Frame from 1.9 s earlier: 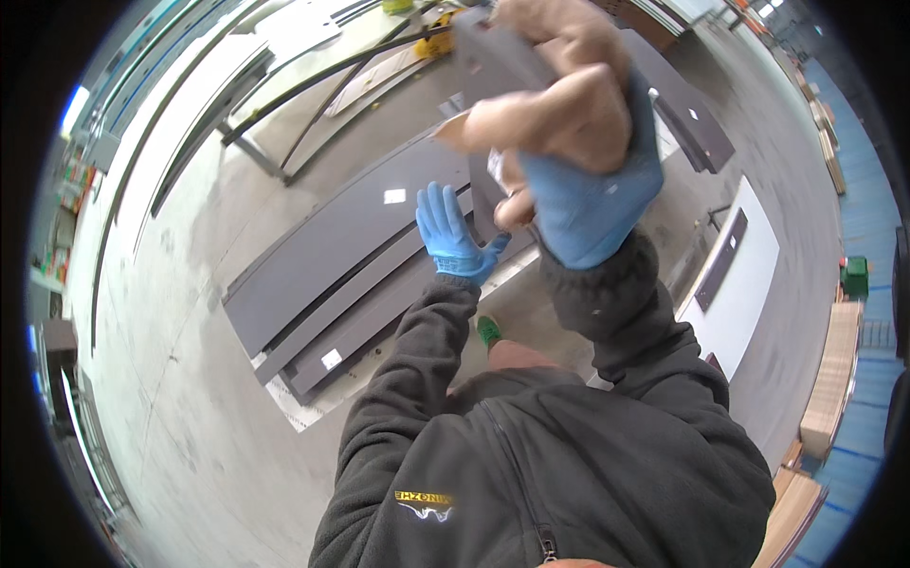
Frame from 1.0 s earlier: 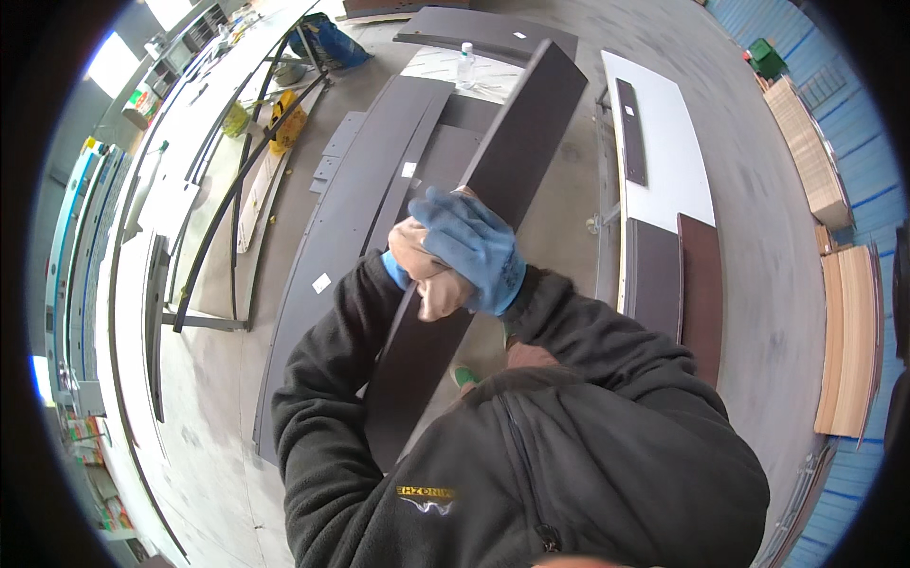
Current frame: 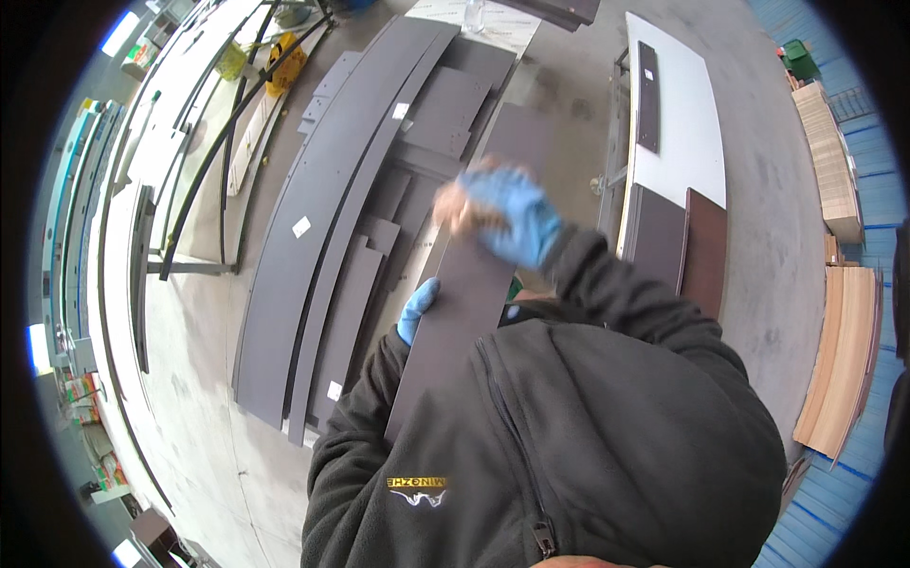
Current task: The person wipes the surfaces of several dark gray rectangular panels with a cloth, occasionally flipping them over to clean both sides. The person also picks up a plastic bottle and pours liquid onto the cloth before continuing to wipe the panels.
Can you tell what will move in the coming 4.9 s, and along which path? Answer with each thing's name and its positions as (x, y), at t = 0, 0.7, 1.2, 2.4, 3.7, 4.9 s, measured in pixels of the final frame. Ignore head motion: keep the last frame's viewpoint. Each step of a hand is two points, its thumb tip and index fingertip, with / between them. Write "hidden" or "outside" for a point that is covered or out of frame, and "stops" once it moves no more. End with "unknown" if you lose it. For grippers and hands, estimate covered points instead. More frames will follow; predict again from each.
beige cloth: (466, 206) (456, 186) (446, 223) (474, 159) (496, 156) (411, 316)
narrow dark gray panel: (469, 277) (443, 286) (444, 295) (461, 285) (456, 288) (455, 247)
left hand: (422, 285)/(480, 272) (410, 268)/(463, 266) (411, 275)/(455, 259) (418, 269)/(455, 271) (420, 268)/(471, 273) (410, 273)/(444, 263)
right hand: (484, 221)/(465, 200) (473, 200)/(463, 167) (475, 261)/(466, 214) (496, 163)/(499, 141) (506, 205)/(508, 136) (442, 305)/(417, 294)

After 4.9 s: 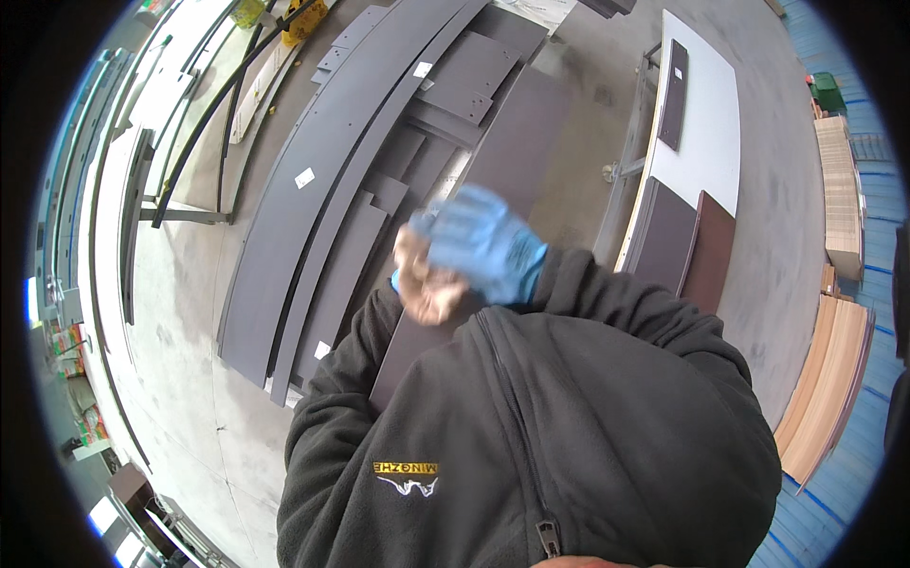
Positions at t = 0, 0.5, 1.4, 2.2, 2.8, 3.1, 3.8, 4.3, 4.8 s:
beige cloth: (424, 281) (632, 81) (501, 140) (613, 18) (575, 111) (521, 58) (488, 33) stops
narrow dark gray panel: (476, 213) (482, 228) (505, 181) (587, 47) outside outside (632, 16) (696, 39) (704, 96)
left hand: (424, 235)/(462, 228) (437, 228)/(480, 230) (467, 128)/(525, 130) (530, 50)/(569, 64) outside/(516, 0) outside/(522, 4) (618, 18)/(629, 20) (699, 59)/(712, 66) (630, 62)/(630, 58)
right hand: (455, 272)/(431, 258) (633, 87)/(628, 92) (582, 150)/(572, 128) (629, 18)/(625, 15) (588, 95)/(585, 98) (540, 35)/(535, 44) (659, 32)/(656, 23) (702, 77)/(706, 83) (692, 109)/(708, 113)

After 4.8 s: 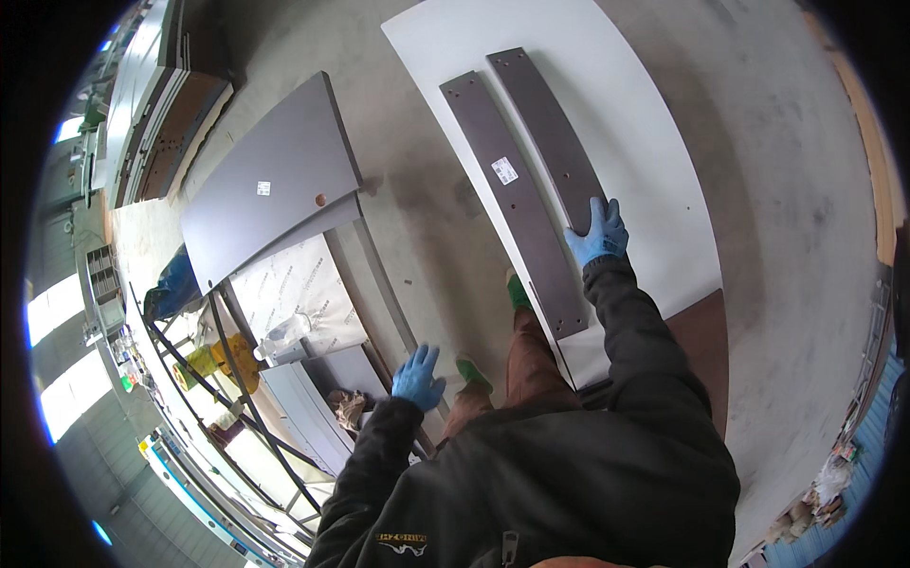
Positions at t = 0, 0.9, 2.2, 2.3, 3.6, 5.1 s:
narrow dark gray panel: (569, 177) (553, 182) (557, 198) stops
left hand: (443, 382)/(436, 347) (457, 400)/(449, 385) (467, 396)/(463, 382) (466, 396)/(462, 383) (427, 449)/(421, 437) (475, 490)/(476, 483)
right hand: (570, 232)/(596, 199) (565, 229)/(571, 196) (536, 362)/(539, 364) (529, 365)/(533, 364) (490, 379)/(508, 380) (408, 462)/(410, 453)

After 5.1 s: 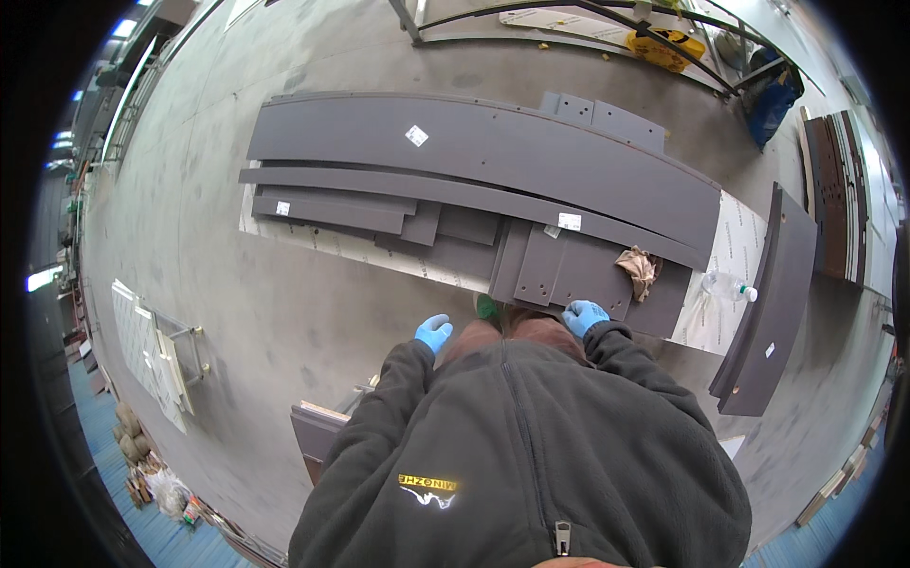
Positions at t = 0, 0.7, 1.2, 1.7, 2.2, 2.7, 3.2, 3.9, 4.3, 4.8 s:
wide gray grooved panel: (318, 433) (318, 433) (318, 433) (318, 433) (318, 433) (436, 460) (435, 459) (434, 464) (439, 465) (452, 479)
left hand: (449, 324)/(447, 315) (464, 251)/(472, 247) (492, 289)/(495, 286) (465, 369)/(471, 363) (452, 426)/(451, 413) (451, 441)/(442, 432) (448, 435)/(438, 433) (442, 450)/(435, 435) (443, 449)/(434, 440) (454, 452)/(447, 449)
right hand: (565, 314)/(568, 314) (531, 383)/(530, 384) (417, 389)/(415, 386) (404, 428)/(401, 425) (393, 464)/(393, 472) (392, 458)/(386, 459) (393, 457)/(387, 460) (395, 464)/(386, 460) (392, 468)/(384, 466) (409, 494)/(399, 488)

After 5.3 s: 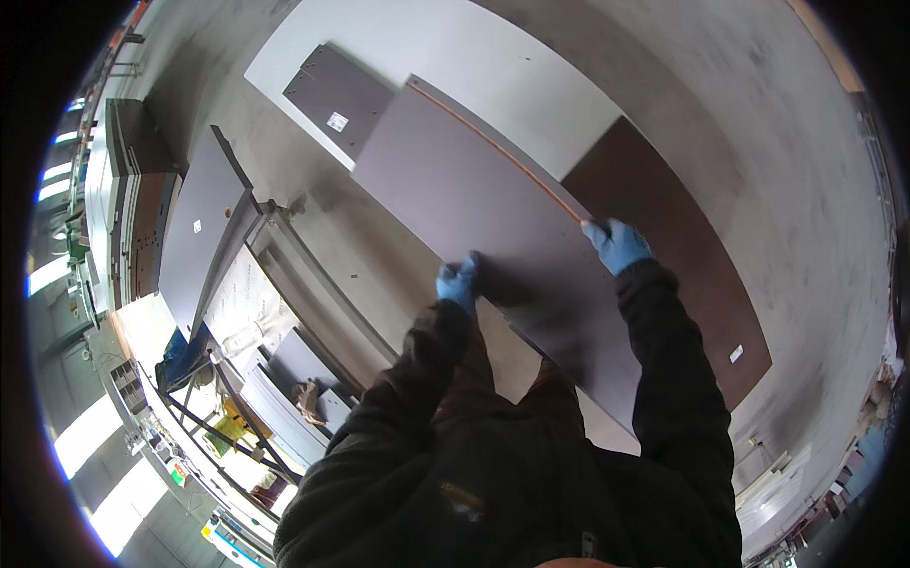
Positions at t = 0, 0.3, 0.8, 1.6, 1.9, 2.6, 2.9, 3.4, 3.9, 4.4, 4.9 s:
wide gray grooved panel: (505, 227) (405, 156) (380, 135) (409, 165) (409, 165) (409, 165) (409, 165) (409, 165) (409, 165) (409, 165) hidden
wide gray grooved panel with white label: hidden hidden hidden (618, 316) (620, 323) (628, 332) (574, 287) (462, 201) (400, 157) (394, 159) (363, 128)
left hand: (470, 254)/(468, 260) (356, 160)/(357, 168) (334, 126)/(335, 139) (390, 237)/(394, 228) (508, 345)/(508, 343) (531, 330)/(533, 338) (474, 287)/(486, 292) (361, 186)/(375, 184) (305, 154)/(313, 153) (417, 251)/(416, 255) (373, 190)/(372, 196)
right hand: (585, 221)/(603, 232) (437, 118)/(462, 123) (410, 100)/(424, 96) (503, 264)/(510, 241) (626, 332)/(649, 312) (609, 320)/(636, 314) (561, 280)/(583, 268) (551, 275)/(570, 253) (481, 186)/(499, 192) (510, 235)/(535, 236) (458, 162)/(485, 165)

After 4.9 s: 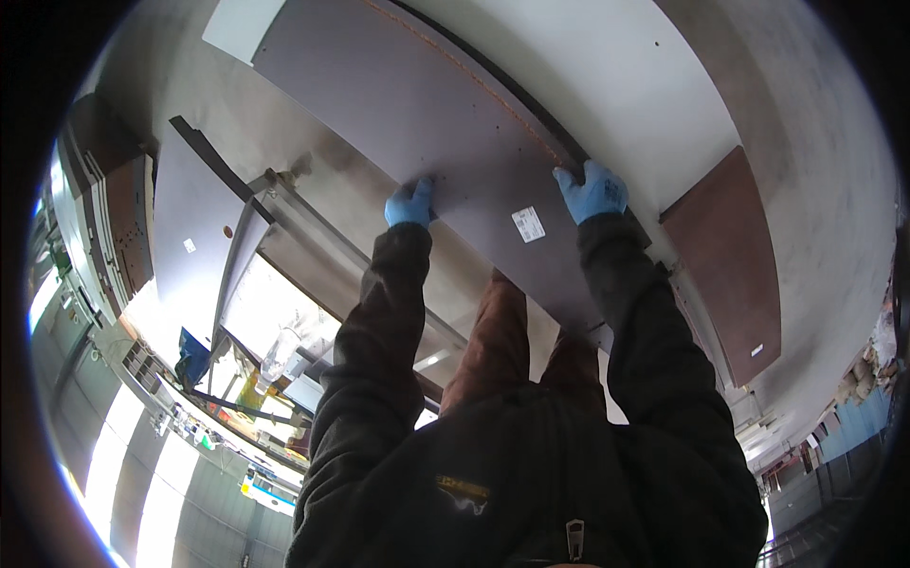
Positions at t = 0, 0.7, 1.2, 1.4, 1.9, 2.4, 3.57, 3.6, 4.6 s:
wide gray grooved panel with white label: (434, 128) (454, 133) (473, 154) (472, 152) (460, 148) (456, 145) (498, 161) stops
left hand: (427, 181)/(423, 184) (410, 154)/(410, 166) (484, 218)/(488, 223) (486, 217)/(490, 222) (494, 219)/(496, 224) (505, 233)/(498, 233) (488, 334)/(489, 325) (493, 341)/(493, 332) (531, 410)/(530, 403)
right hand: (559, 171)/(587, 172) (587, 139)/(596, 143) (599, 210)/(611, 173) (598, 197)/(605, 162) (576, 182)/(580, 146) (409, 272)/(405, 251) (559, 356)/(552, 342) (575, 349)/(571, 334) (549, 386)/(548, 376)

